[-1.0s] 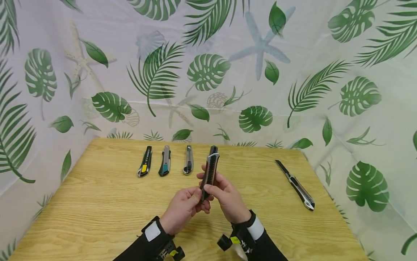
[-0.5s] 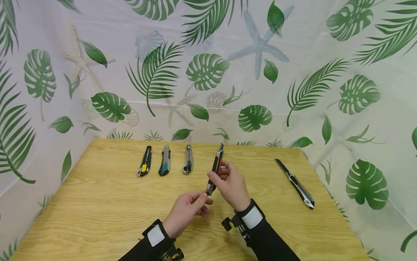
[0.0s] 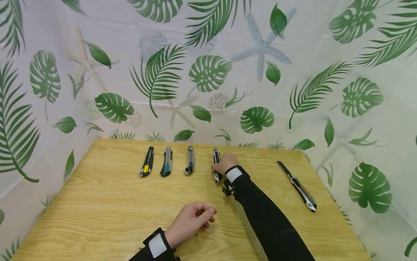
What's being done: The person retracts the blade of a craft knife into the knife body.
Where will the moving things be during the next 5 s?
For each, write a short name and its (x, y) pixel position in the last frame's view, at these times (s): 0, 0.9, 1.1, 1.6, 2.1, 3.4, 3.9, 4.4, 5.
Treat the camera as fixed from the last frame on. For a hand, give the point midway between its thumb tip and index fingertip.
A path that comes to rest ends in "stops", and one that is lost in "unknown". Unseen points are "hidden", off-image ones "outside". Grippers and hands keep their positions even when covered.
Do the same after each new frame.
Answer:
black and silver craft knife: (303, 194) (303, 194) (303, 194) (300, 189) (243, 178) (207, 181) (207, 182) (204, 180) (199, 173)
left hand: (221, 205) (221, 208) (221, 208) (220, 212) (217, 201) (214, 190) (215, 192) (212, 189) (206, 183)
right hand: (222, 165) (241, 167) (271, 171) (298, 190) (246, 172) (212, 159) (211, 162) (208, 161) (204, 172)

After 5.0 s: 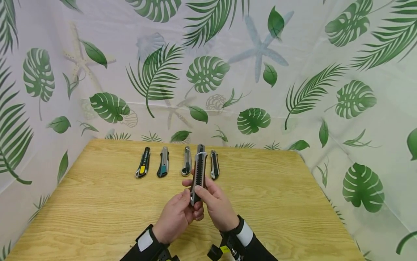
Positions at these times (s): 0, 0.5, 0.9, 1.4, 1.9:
black and silver craft knife: (199, 175) (207, 185) (233, 161) (245, 165) (242, 166)
left hand: (204, 183) (211, 193) (217, 198) stops
right hand: (202, 173) (207, 178) (235, 160) (247, 167) (246, 168)

